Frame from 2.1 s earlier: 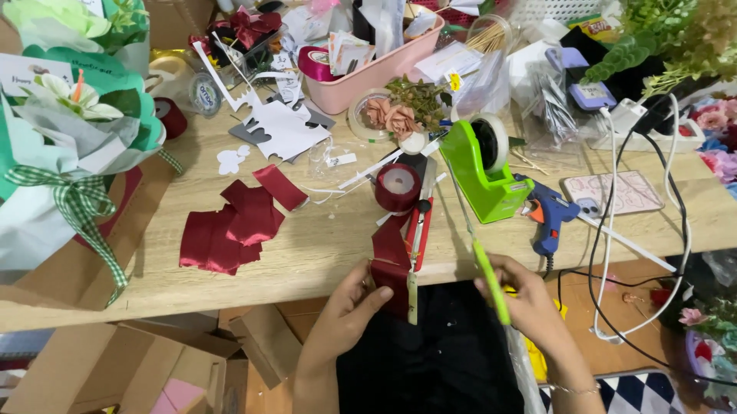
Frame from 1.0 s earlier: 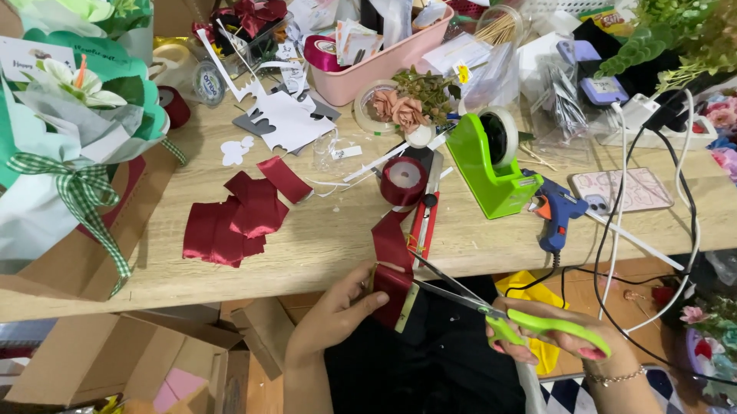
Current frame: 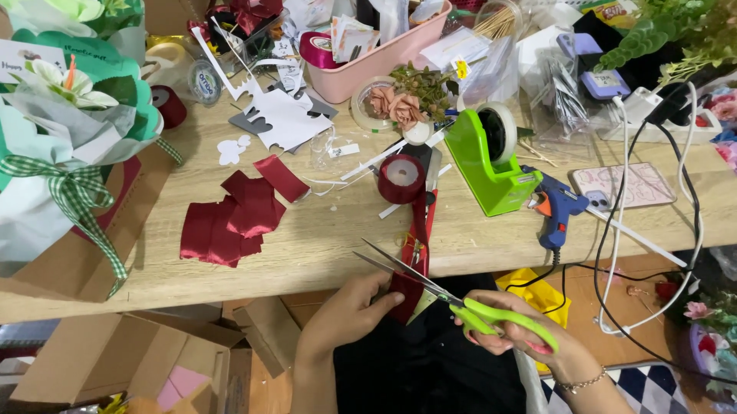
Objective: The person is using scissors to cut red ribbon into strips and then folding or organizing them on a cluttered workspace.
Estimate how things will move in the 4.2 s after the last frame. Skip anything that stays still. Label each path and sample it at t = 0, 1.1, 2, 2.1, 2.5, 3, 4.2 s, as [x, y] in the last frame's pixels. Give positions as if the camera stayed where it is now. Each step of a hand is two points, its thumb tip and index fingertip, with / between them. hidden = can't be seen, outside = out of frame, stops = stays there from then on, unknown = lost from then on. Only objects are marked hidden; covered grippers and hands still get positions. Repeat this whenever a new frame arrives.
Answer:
green-handled scissors: [461, 305] [457, 302] [466, 224] stops
gold plastic card: [415, 299] [429, 310] [438, 290] [439, 294] [448, 286] [461, 297] [436, 267]
long red ribbon trailing from a roll: [409, 278] [420, 282] [414, 240] [412, 240] [429, 241] [438, 252] [425, 267]
red ribbon strip: hidden hidden [419, 287] [422, 291] [294, 221] [257, 206] [265, 209]
left hand: [401, 292]/[382, 303] [413, 304]/[411, 307] [416, 286]/[430, 267] [419, 290]/[435, 271] [310, 237]/[310, 226] [258, 198]/[217, 182] [421, 268]/[429, 262]
right hand: [511, 324]/[457, 326] [491, 333]/[461, 317] [455, 287]/[441, 261] [447, 291]/[437, 267] [475, 279]/[469, 272] [487, 292]/[485, 279] [463, 303]/[442, 295]

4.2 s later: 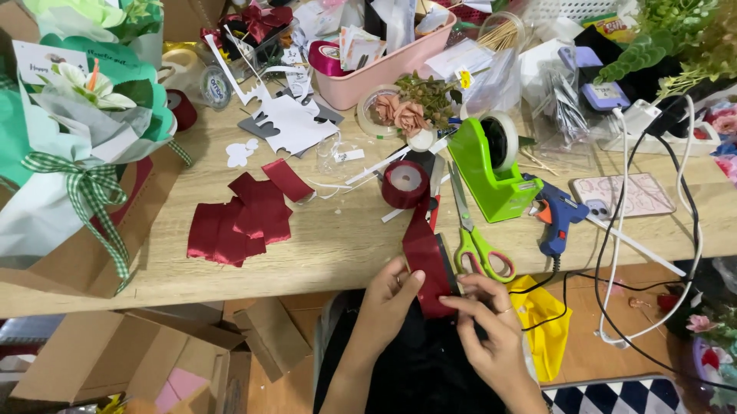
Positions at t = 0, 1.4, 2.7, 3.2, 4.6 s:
green-handled scissors: [468, 229] [468, 229] [467, 232] [491, 277] [474, 341]
gold plastic card: [439, 271] [440, 260] [416, 280] [403, 301] [401, 306]
long red ribbon trailing from a roll: [427, 271] [440, 258] [409, 280] [396, 296] [399, 303]
left hand: [423, 272]/[431, 267] [445, 249]/[446, 257] [411, 262]/[423, 254] [397, 282]/[420, 260] [404, 298]/[421, 288]
right hand: [464, 308]/[444, 300] [450, 289]/[458, 266] [477, 274]/[488, 239] [511, 329]/[490, 298] [515, 374]/[470, 351]

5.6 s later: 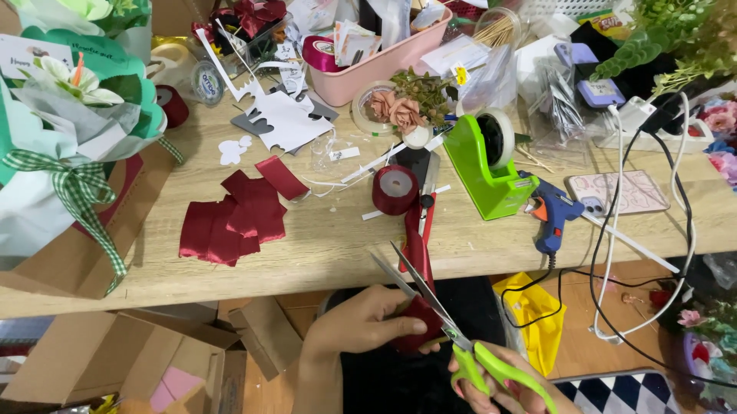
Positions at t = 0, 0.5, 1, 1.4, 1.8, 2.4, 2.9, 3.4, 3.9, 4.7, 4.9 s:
green-handled scissors: [466, 347] [462, 344] [481, 273] [460, 226] stops
gold plastic card: [412, 323] [421, 337] [427, 301] [429, 294] [436, 289] [439, 300] [446, 294] [463, 307] [467, 308] [476, 293] [470, 296]
long red ribbon trailing from a roll: [417, 317] [423, 329] [435, 315] [440, 309] [446, 294] [427, 250] [425, 248] [443, 293] [439, 294] [459, 282] [464, 284]
red ribbon strip: hidden hidden [404, 287] [405, 283] [414, 277] [379, 266] [337, 248] [301, 233] stops
left hand: [428, 325]/[428, 337] [434, 341]/[420, 346] [415, 286]/[434, 280] [413, 269]/[426, 267] [421, 269]/[432, 268] [380, 254]/[395, 240] [304, 218]/[253, 185] [443, 274]/[469, 275] [445, 286]/[447, 285] [440, 278]/[443, 265] [445, 279]/[449, 268]
right hand: [496, 358]/[455, 363] [534, 409]/[495, 399] [480, 306]/[479, 274] [462, 259]/[472, 239] [457, 277]/[443, 257] [464, 286]/[464, 270] [474, 283]/[477, 268] [491, 297]/[493, 278] [493, 293]/[494, 269] [505, 282]/[509, 272] [495, 282]/[496, 273]

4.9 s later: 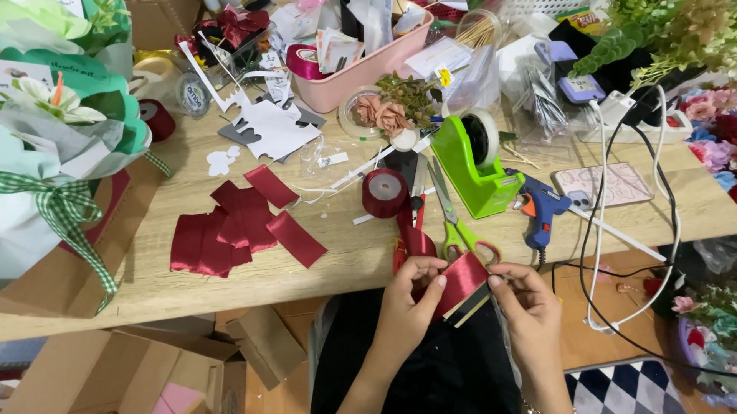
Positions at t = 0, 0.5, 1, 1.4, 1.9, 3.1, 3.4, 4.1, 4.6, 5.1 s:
gold plastic card: [468, 293] [466, 292] [463, 293] [449, 284] [449, 296] [469, 291] [460, 295] [447, 296] [443, 284] [449, 281]
long red ribbon trailing from a roll: [461, 282] [465, 289] [462, 291] [447, 285] [448, 296] [465, 291] [458, 296] [440, 297] [441, 285] [445, 282]
left hand: [442, 278]/[445, 266] [452, 285]/[456, 284] [450, 297]/[461, 289] [437, 288]/[451, 281] [455, 296]/[462, 289] [403, 284]/[425, 341] [420, 285]/[420, 275] [430, 294]/[437, 292] [429, 283]/[430, 293] [433, 298]/[437, 275]
right hand: [492, 278]/[492, 269] [485, 281]/[495, 267] [487, 280]/[486, 266] [481, 306]/[450, 286] [481, 279]/[460, 270] [493, 283]/[470, 283] [488, 284]/[458, 292] [473, 288]/[441, 293] [460, 298]/[464, 276] [456, 297]/[453, 295]

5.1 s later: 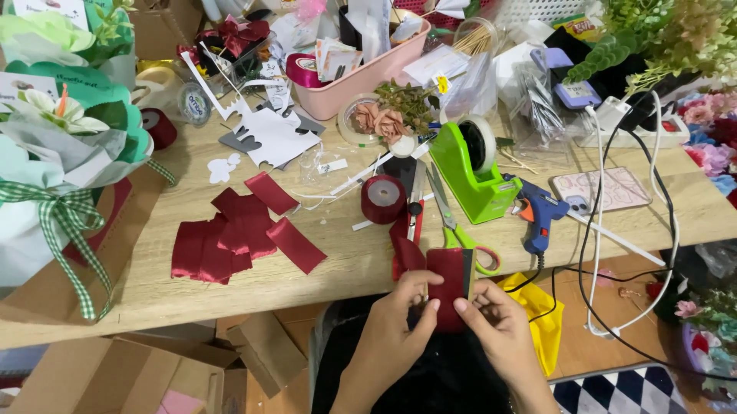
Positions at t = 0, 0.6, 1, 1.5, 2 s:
gold plastic card: [450, 286] [443, 287] [442, 288] [422, 277] [418, 276]
long red ribbon trailing from a roll: [446, 287] [446, 288] [442, 290] [421, 281] [415, 281]
left hand: [434, 303]/[438, 280] [440, 323]/[450, 277] [440, 321]/[454, 279] [425, 310]/[431, 266] [418, 307]/[425, 265]
right hand: [458, 302]/[454, 300] [455, 306]/[452, 304] [454, 304]/[450, 300] [477, 268]/[475, 252] [464, 255]/[477, 241]

